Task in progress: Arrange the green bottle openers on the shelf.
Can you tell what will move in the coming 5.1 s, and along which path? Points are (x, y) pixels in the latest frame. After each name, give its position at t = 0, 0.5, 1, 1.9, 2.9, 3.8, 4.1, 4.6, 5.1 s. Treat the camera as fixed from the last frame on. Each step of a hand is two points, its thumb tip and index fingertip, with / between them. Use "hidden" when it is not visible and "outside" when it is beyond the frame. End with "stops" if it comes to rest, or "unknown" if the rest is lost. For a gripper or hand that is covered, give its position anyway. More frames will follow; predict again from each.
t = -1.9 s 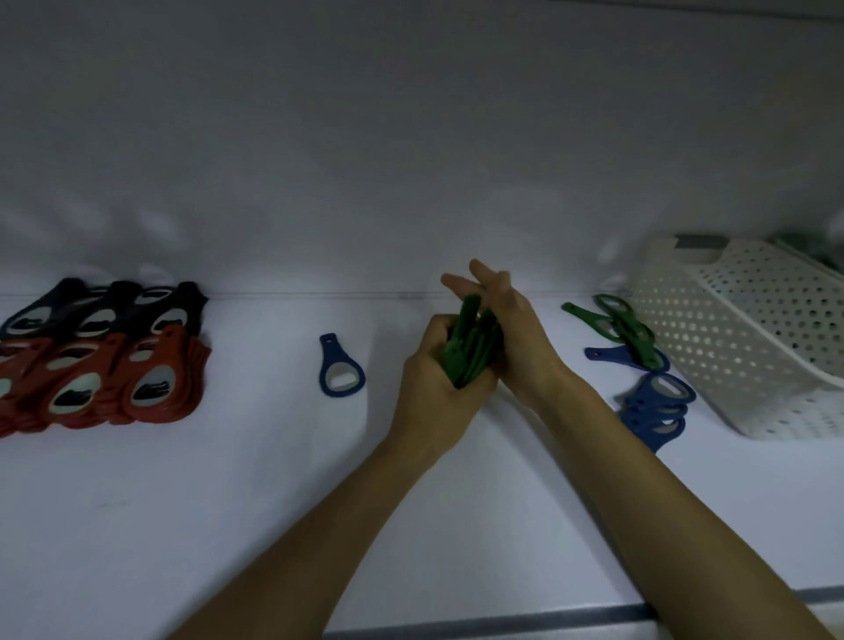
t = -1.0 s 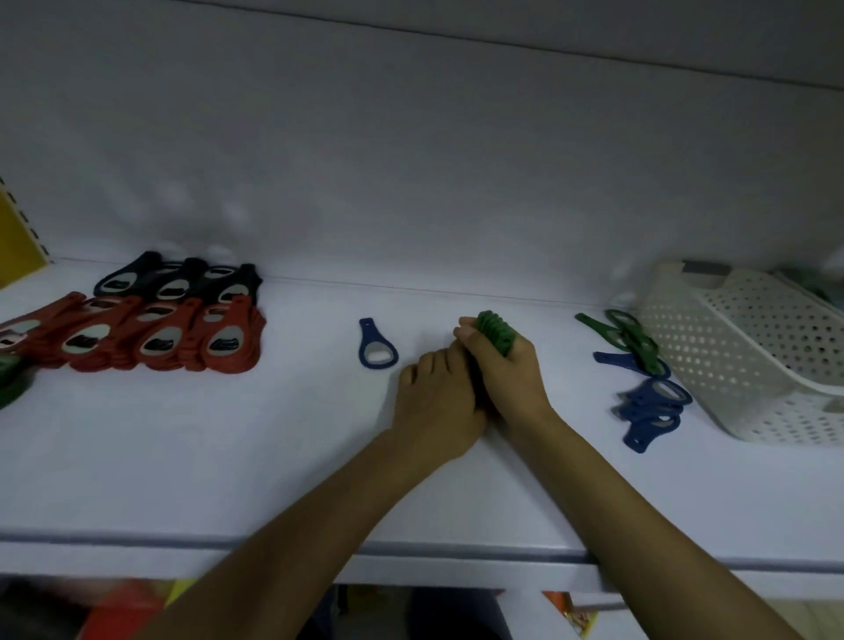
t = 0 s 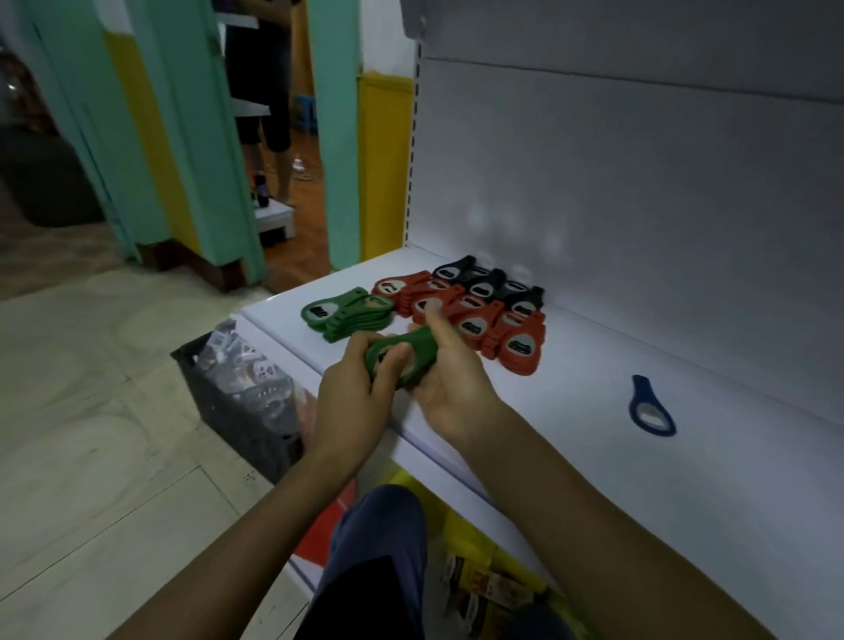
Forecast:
stack of green bottle openers: (402, 356) (390, 353) (381, 351) (368, 330) stops
green bottle opener: outside outside outside outside outside outside outside (801, 432) (772, 454)
left hand: (404, 341)/(396, 345) (388, 332)/(374, 357) (383, 372)/(359, 338) (371, 357)/(347, 311) (547, 412)/(547, 365) outside outside outside (832, 416)/(837, 454)
right hand: (420, 305)/(400, 317) (394, 362)/(397, 351) (395, 351)/(385, 337) (376, 329)/(387, 304) (535, 389)/(546, 345) outside outside outside outside

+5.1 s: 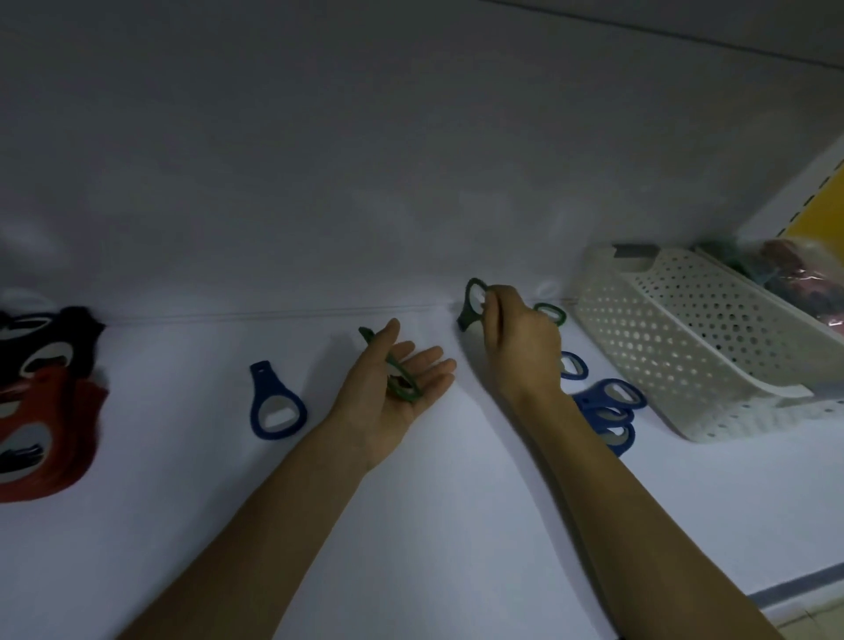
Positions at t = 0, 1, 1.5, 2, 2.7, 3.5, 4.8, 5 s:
green bottle opener: (393, 369) (385, 349) (379, 351) (403, 334) (416, 348) hidden hidden hidden
green bottle opener: (473, 302) (405, 367) (401, 366) (413, 334) hidden hidden hidden hidden
green bottle opener: (550, 314) (519, 318) (488, 328) (422, 332) (423, 346) outside outside outside
left hand: (403, 323)/(424, 347) (415, 335)/(429, 326) (423, 345)/(432, 341) (447, 344)/(448, 328) (427, 371)/(444, 360) outside outside outside
right hand: (496, 294)/(490, 300) (507, 330)/(514, 317) (507, 303)/(496, 311) (437, 302)/(387, 330) (388, 327)/(368, 337) outside outside outside

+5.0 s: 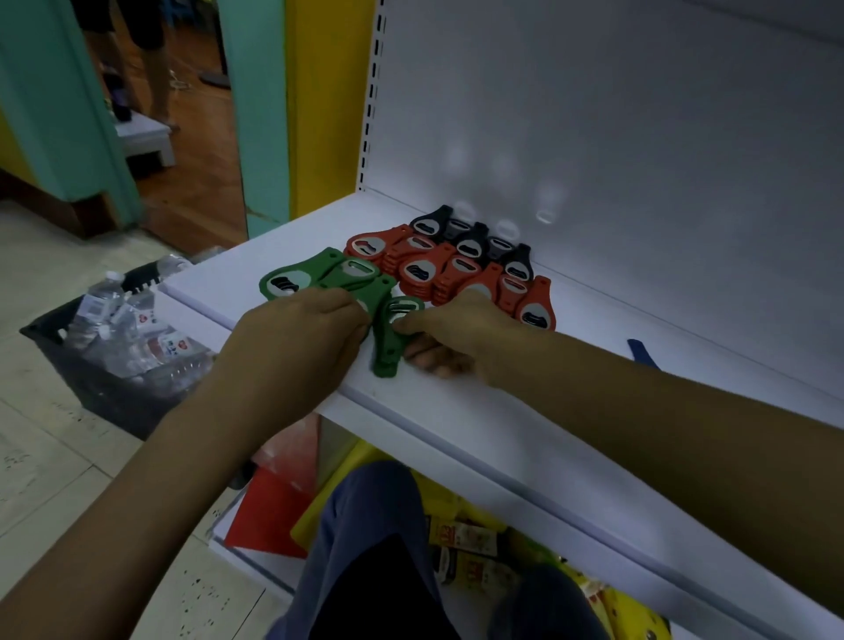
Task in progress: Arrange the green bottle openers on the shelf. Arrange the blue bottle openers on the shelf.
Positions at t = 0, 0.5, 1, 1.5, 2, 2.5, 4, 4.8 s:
green bottle opener: (393, 331) (389, 331) (392, 324) (389, 325) (418, 318) (418, 318) hidden hidden
blue bottle opener: (642, 354) (642, 354) (642, 354) (642, 354) (642, 354) (688, 389) outside (829, 447)
blue bottle opener: outside outside outside outside outside outside outside (822, 475)
left hand: (360, 323)/(358, 327) (374, 381)/(359, 326) (363, 363)/(357, 323) (360, 362)/(355, 326) (466, 386)/(455, 353) (704, 411)/(695, 421) outside outside
right hand: (394, 328)/(406, 342) (420, 336)/(418, 352) (400, 336)/(421, 337) (388, 337)/(395, 314) (528, 375)/(526, 366) (737, 409)/(719, 395) outside outside

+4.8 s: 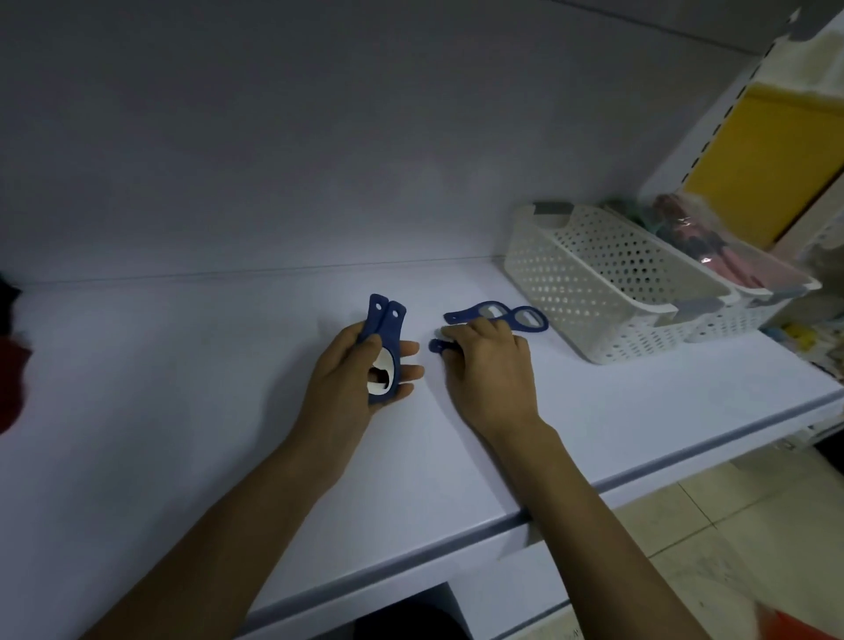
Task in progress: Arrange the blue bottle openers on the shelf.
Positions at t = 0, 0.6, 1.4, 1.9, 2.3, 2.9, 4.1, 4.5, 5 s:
blue bottle opener: (373, 330) (362, 314) (359, 314) (377, 319) (353, 315) (346, 314) hidden hidden hidden
blue bottle opener: (386, 354) (381, 332) (369, 316) (388, 318) hidden hidden hidden hidden hidden
blue bottle opener: (446, 346) (425, 325) (378, 331) (397, 325) hidden hidden hidden hidden hidden
blue bottle opener: (525, 319) (525, 319) (468, 323) (412, 331) (369, 331) (354, 315) hidden hidden hidden
blue bottle opener: (480, 313) (480, 313) (480, 313) (480, 313) (434, 303) (361, 314) outside outside outside
left hand: (376, 331)/(398, 318) (375, 323)/(386, 300) (381, 328)/(381, 300) (417, 333)/(402, 299) (373, 326)/(378, 301) (372, 310)/(363, 276) outside outside outside
right hand: (451, 340)/(444, 325) (424, 287)/(418, 286) (441, 315)/(443, 300) (417, 275)/(399, 286) (452, 304)/(454, 305) (371, 289)/(385, 276) outside outside outside

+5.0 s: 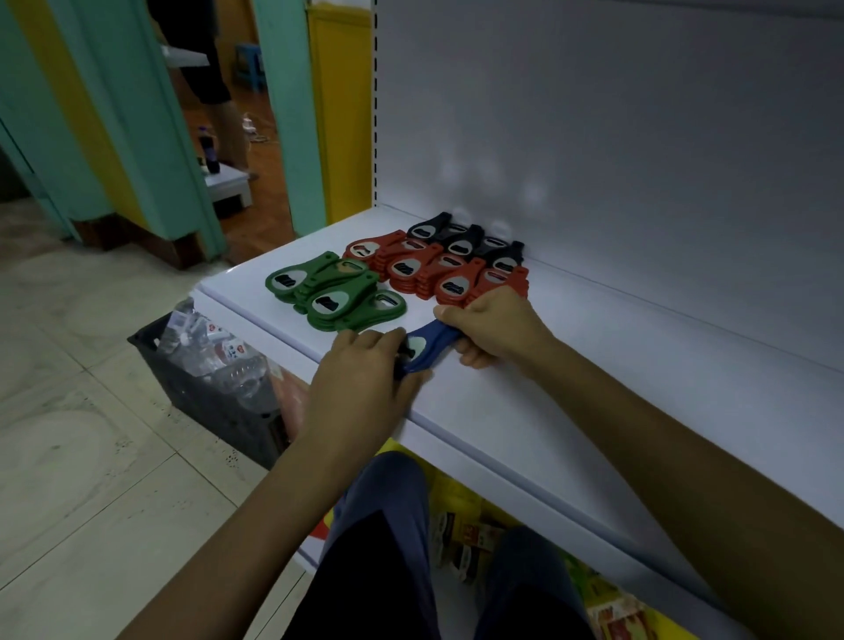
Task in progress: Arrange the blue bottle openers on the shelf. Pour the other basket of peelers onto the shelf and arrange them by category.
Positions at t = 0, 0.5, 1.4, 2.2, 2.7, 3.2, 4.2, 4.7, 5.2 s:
blue bottle opener: (426, 346) (420, 345) (412, 336) hidden hidden hidden hidden hidden hidden
left hand: (432, 366)/(409, 333) (441, 381)/(419, 322) (446, 371)/(428, 323) (513, 374)/(487, 292) outside outside outside outside outside
right hand: (437, 309)/(454, 337) (447, 344)/(428, 316) (451, 329)/(419, 323) (526, 337)/(501, 281) outside unknown

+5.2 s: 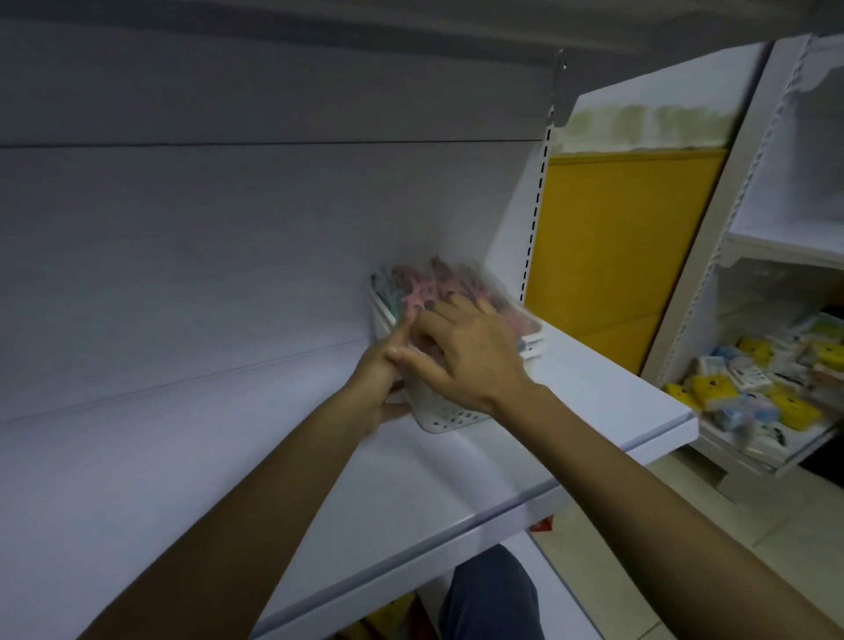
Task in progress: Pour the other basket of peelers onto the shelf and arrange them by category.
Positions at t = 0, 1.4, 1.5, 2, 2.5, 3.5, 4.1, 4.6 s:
white perforated plastic basket: (446, 396) (342, 355) (338, 364) (359, 316) (411, 314) (524, 331) (513, 332) (513, 332)
white perforated plastic basket: (451, 337) (326, 363) (320, 373) (346, 328) (396, 322) (529, 305) (516, 304) (516, 304)
pile of wrapped pastel peelers: (442, 290) hidden hidden (293, 411) (310, 392) (319, 398) (294, 411) (315, 399)
wrapped blue peelers: hidden hidden hidden hidden hidden (200, 425) (184, 425) (186, 454)
left hand: (416, 313)/(431, 345) (259, 360)/(287, 392) (251, 372)/(264, 407) (230, 362)/(220, 338) (407, 389)/(403, 378) (415, 362)/(392, 382) (224, 430)/(236, 396) (211, 431)/(170, 395)
right hand: (396, 339)/(427, 342) (276, 456)/(269, 368) (272, 468)/(264, 380) (327, 371)/(373, 282) (385, 357)/(440, 280) (571, 316)/(582, 340) (337, 368)/(328, 359) (285, 395)/(273, 380)

